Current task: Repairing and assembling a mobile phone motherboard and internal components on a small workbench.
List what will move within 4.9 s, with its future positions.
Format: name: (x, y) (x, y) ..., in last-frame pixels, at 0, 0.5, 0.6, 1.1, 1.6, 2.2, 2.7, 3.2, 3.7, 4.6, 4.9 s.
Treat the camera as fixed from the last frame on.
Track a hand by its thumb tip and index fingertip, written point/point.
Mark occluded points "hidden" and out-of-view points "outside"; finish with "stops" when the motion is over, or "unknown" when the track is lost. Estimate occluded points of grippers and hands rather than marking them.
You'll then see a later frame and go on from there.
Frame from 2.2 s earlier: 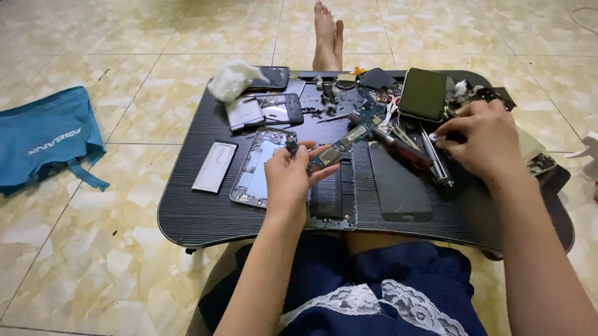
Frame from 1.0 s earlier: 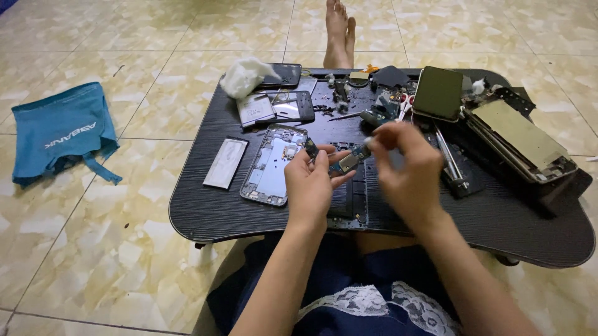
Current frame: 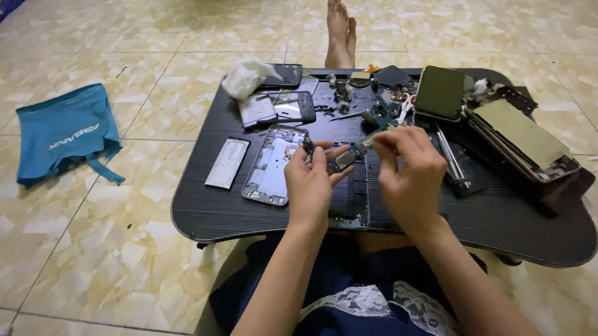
blue phone motherboard: (356, 151) (351, 148) (355, 146) (341, 147) (330, 142) (353, 148) (353, 147) (346, 155) (341, 154) (367, 151) (367, 159)
small white cotton ball: (371, 140) hidden hidden hidden hidden hidden (397, 137) (389, 140) (400, 129) (399, 145) (399, 146)
left hand: (317, 147)/(330, 142) (318, 147)/(333, 143) (317, 148)/(331, 145) (321, 148)/(337, 143) (335, 145)/(353, 145) (356, 163)/(368, 146) (311, 146)/(323, 134) (303, 146)/(317, 134) (295, 144)/(309, 133) (344, 162)/(342, 127) (344, 167)/(347, 154)
right hand: (374, 139)/(372, 141) (344, 158)/(342, 161) (341, 163)/(339, 166) (342, 155)/(339, 159) (347, 146)/(343, 149) (359, 141)/(356, 144) (398, 132)/(399, 133) (387, 136)/(390, 141) (407, 129)/(408, 127) (405, 142)/(404, 138) (403, 145)/(401, 142)

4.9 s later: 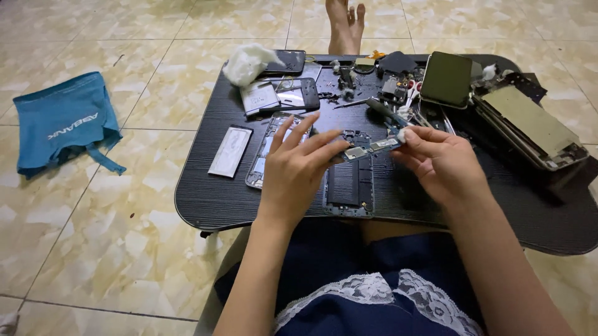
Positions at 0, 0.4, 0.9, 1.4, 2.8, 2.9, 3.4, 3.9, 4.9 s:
blue phone motherboard: (370, 148) (346, 107) (363, 121) (373, 134) (351, 150) (350, 150) (361, 133) (373, 140) (352, 120)
small white cotton ball: (403, 135) (436, 105) (396, 122) (386, 131) hidden hidden (420, 119) hidden hidden
left hand: (346, 156)/(349, 143) (324, 133)/(327, 116) (333, 141)/(346, 143) (344, 150)/(358, 153) (347, 152)/(356, 157) (346, 151)/(354, 155) (328, 146)/(345, 156) (337, 152)/(352, 159) (321, 137)/(337, 143)
right hand: (407, 134)/(405, 131) (447, 108)/(445, 100) (398, 121)/(401, 118) (389, 129)/(388, 132) (354, 147)/(353, 150) (355, 149)/(351, 152) (426, 121)/(428, 118) (414, 120)/(415, 126) (330, 147)/(330, 148)

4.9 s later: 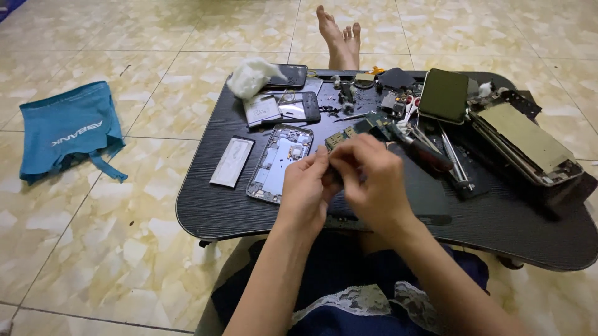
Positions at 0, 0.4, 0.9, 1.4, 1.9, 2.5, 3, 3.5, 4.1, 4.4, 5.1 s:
blue phone motherboard: (353, 132) (354, 128) (362, 131) (337, 114) (339, 142) (329, 141) (326, 140) (328, 141) (329, 142) (328, 142) (395, 150)
small white cotton ball: hidden hidden (423, 134) (487, 136) (469, 139) (465, 145) (469, 155) hidden hidden hidden (471, 165)
left hand: (322, 148)/(338, 153) (315, 146)/(334, 149) (322, 146)/(348, 155) (327, 152)/(329, 133) (343, 188)/(341, 161) (331, 186)/(323, 155) (330, 185)/(322, 156) (330, 184)/(322, 154) (331, 185)/(323, 155) (330, 186)/(324, 156) (389, 207)/(385, 168)
right hand: (331, 158)/(331, 159) (335, 165)/(331, 169) (425, 131)/(427, 128) (491, 136)/(495, 120) (481, 139)/(482, 136) (478, 139)/(486, 159) (481, 153)/(478, 151) (493, 171)/(479, 149) (475, 152)/(465, 149) (483, 140)/(475, 131) (392, 156)/(398, 152)

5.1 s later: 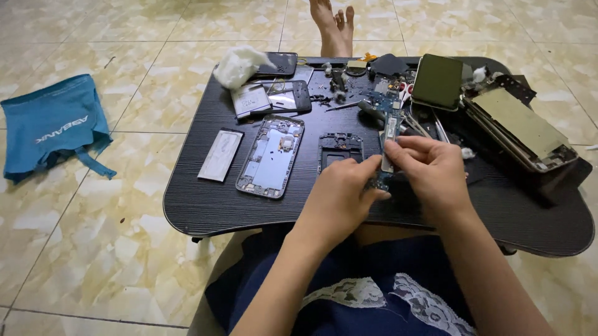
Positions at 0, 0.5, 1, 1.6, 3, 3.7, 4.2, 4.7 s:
blue phone motherboard: (390, 140) (395, 146) (387, 152) (385, 152) (389, 150) (356, 149) (224, 121) (225, 129)
small square silver speaker module: (287, 143) (287, 143) (287, 143) (287, 143) (289, 145) (329, 142) hidden hidden
left hand: (384, 197)/(380, 158) (303, 157)/(297, 144) (257, 161)/(266, 142) (278, 146)/(281, 158) (290, 151)/(287, 137) (329, 131)/(325, 129) (243, 131)/(238, 133) (247, 144)/(243, 143)
right hand: (387, 146)/(393, 141) (389, 149)/(397, 145) (386, 157)/(393, 151) (385, 160)/(390, 152) (389, 156)/(394, 149) (353, 156)/(355, 149) (322, 158)/(318, 149) (348, 156)/(340, 148)

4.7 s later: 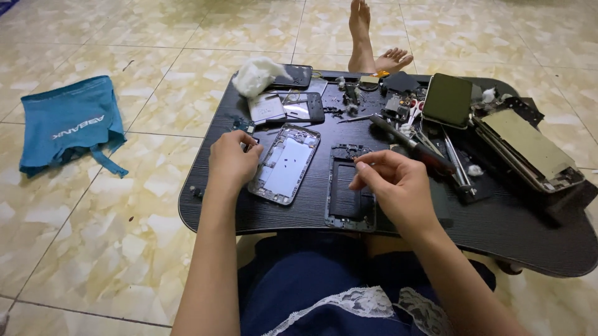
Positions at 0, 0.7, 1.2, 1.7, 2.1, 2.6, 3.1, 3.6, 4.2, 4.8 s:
blue phone motherboard: (238, 135) (226, 165) (232, 168) stops
small white cotton ball: (476, 171) (473, 171) (471, 171) (477, 153) (378, 162) (368, 176) (370, 171) (377, 165) (346, 181) (349, 176)
small square silver speaker module: hidden hidden hidden (337, 157) (362, 167) (358, 171) (353, 166) (340, 178) (341, 184) (344, 179)
left hand: (258, 151)/(254, 150) (259, 153)/(256, 153) (262, 130)/(259, 128) (327, 159)/(328, 150) (355, 174)/(352, 163) (353, 178)/(350, 164) (345, 173)/(345, 151) (332, 158)/(344, 156) (306, 151)/(325, 152) (330, 162)/(325, 149)
right hand: (359, 167)/(351, 160) (408, 157)/(402, 152) (473, 175)/(478, 168) (483, 157)/(487, 152) (382, 166)/(381, 163) (376, 176)/(372, 181) (377, 172)/(374, 173) (381, 168)/(380, 164) (350, 184)/(349, 183) (355, 178)/(355, 176)

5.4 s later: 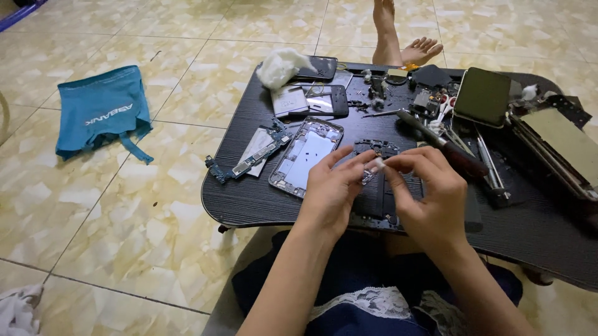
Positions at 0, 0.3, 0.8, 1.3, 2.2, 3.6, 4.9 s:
small white cotton ball: (379, 163) (366, 171) (394, 157) (374, 168) (378, 170) (386, 164) (386, 168)
left hand: (358, 169)/(344, 148) (361, 179)/(352, 145) (359, 173)/(353, 142) (364, 179)/(364, 139) (369, 193)/(377, 147) (364, 169)/(369, 159) (376, 178)/(378, 168)
right hand: (384, 166)/(383, 165) (373, 173)/(372, 172) (401, 157)/(398, 154) (382, 171)/(379, 165) (387, 170)/(386, 170) (393, 170)/(391, 158) (388, 168)/(392, 166)

